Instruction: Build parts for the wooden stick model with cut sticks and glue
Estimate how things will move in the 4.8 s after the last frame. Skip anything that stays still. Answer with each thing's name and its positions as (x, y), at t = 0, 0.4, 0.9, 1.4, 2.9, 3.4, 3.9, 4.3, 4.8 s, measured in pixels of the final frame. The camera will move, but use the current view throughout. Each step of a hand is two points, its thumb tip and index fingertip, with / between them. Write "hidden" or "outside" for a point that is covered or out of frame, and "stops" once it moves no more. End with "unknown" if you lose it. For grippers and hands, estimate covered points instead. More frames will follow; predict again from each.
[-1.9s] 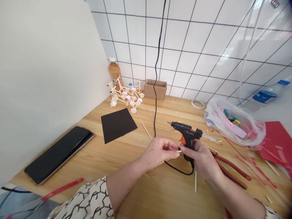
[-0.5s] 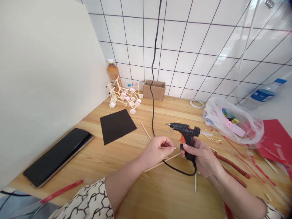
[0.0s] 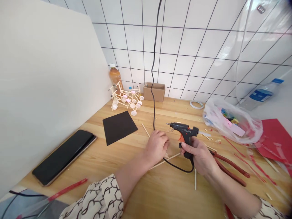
black hot glue gun: (185, 133) (183, 133) (192, 132) (195, 139) (188, 150) (188, 150) (186, 150) (187, 149) (187, 148)
small black paper piece: (180, 145) (178, 146) (173, 143) (164, 133) (164, 133) (163, 130) stops
short wooden stick with black tip: (170, 146) (166, 144) (162, 143) stops
left hand: (170, 143)/(171, 145) (181, 149)/(180, 150) (176, 144)/(172, 144) (167, 134)/(164, 133) (165, 134)/(163, 132) (162, 132)/(162, 131) (162, 132)/(162, 132) (161, 132)/(161, 131) (160, 132)/(160, 130)
right hand: (182, 143)/(184, 143) (179, 144)/(182, 144) (187, 140)/(189, 146) (189, 150)/(190, 148) (191, 155)/(189, 149) (190, 156)/(188, 149) (189, 155)/(187, 149) (189, 155)/(188, 149) (189, 153)/(189, 147)

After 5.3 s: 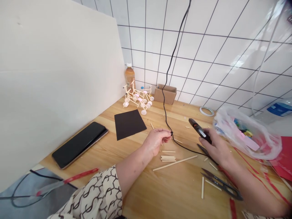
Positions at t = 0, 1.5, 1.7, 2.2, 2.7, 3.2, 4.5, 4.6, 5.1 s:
small black paper piece: (172, 133) (174, 137) (174, 136) (174, 136) (175, 137) (176, 137) (175, 143) stops
left hand: (172, 134)/(172, 133) (173, 138)/(174, 137) (173, 137)/(174, 136) (175, 138)/(175, 136) (176, 138)/(176, 136) (176, 139)/(177, 138) (178, 141)/(177, 143) (178, 141)/(177, 144) (177, 143)/(176, 146)
right hand: (200, 137)/(200, 133) (182, 140)/(184, 144) (183, 139)/(183, 143) (183, 141)/(181, 143) (185, 141)/(183, 143) (185, 141)/(183, 143) (185, 146)/(180, 149) (186, 147)/(181, 150) (186, 148)/(182, 151)

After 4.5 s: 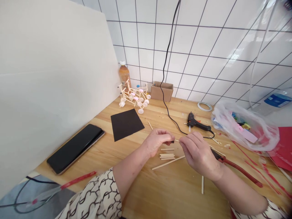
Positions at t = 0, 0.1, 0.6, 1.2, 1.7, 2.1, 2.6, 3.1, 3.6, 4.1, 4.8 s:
left hand: (175, 139)/(174, 140) (176, 139)/(175, 141) (175, 140)/(174, 143) (178, 143)/(176, 142) (179, 143)/(175, 142) (177, 145)/(175, 143) (176, 142)/(176, 144) (176, 144)/(175, 146) (173, 127)/(172, 141) (179, 140)/(177, 140) (176, 133)/(177, 139)
right hand: (183, 143)/(179, 146) (184, 144)/(179, 147) (184, 145)/(180, 149) (185, 144)/(182, 147) (185, 144)/(182, 146) (185, 144)/(182, 149) (186, 146)/(184, 152) (184, 151)/(182, 156) (184, 142)/(185, 145) (181, 144)/(184, 145) (181, 143)/(183, 146)

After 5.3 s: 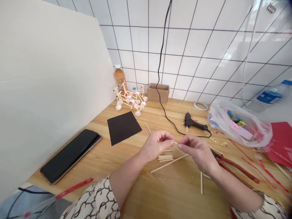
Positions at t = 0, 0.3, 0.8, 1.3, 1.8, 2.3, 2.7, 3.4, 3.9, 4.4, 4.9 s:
left hand: (176, 142)/(174, 142) (176, 144)/(176, 140) (174, 141)/(175, 143) (172, 134)/(173, 141) (169, 131)/(166, 146) (175, 141)/(178, 141) (171, 143)/(179, 147) (176, 143)/(173, 144) (172, 138)/(174, 137) (177, 140)/(174, 144) (174, 139)/(173, 137)

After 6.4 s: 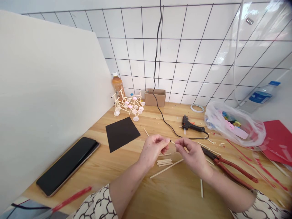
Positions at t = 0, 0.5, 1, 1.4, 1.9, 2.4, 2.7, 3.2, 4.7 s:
left hand: (171, 139)/(168, 145) (172, 141)/(173, 138) (171, 142)/(173, 145) (172, 139)/(173, 140) (167, 135)/(172, 138) (172, 139)/(170, 143) (174, 143)/(171, 143) (174, 145)/(171, 145) (174, 145)/(172, 142)

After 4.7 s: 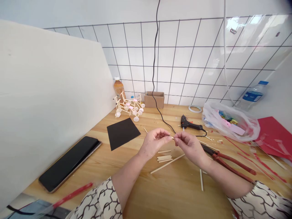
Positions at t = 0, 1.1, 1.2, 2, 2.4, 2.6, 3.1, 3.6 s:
left hand: (173, 138)/(170, 137) (166, 132)/(165, 137) (167, 132)/(165, 137) (164, 129)/(166, 133) (167, 136)/(168, 140) (167, 138)/(166, 143) (166, 134)/(167, 140) (166, 137)/(164, 144)
right hand: (175, 139)/(175, 142) (179, 131)/(174, 137) (178, 132)/(174, 140) (176, 135)/(177, 143) (175, 137)/(177, 144) stops

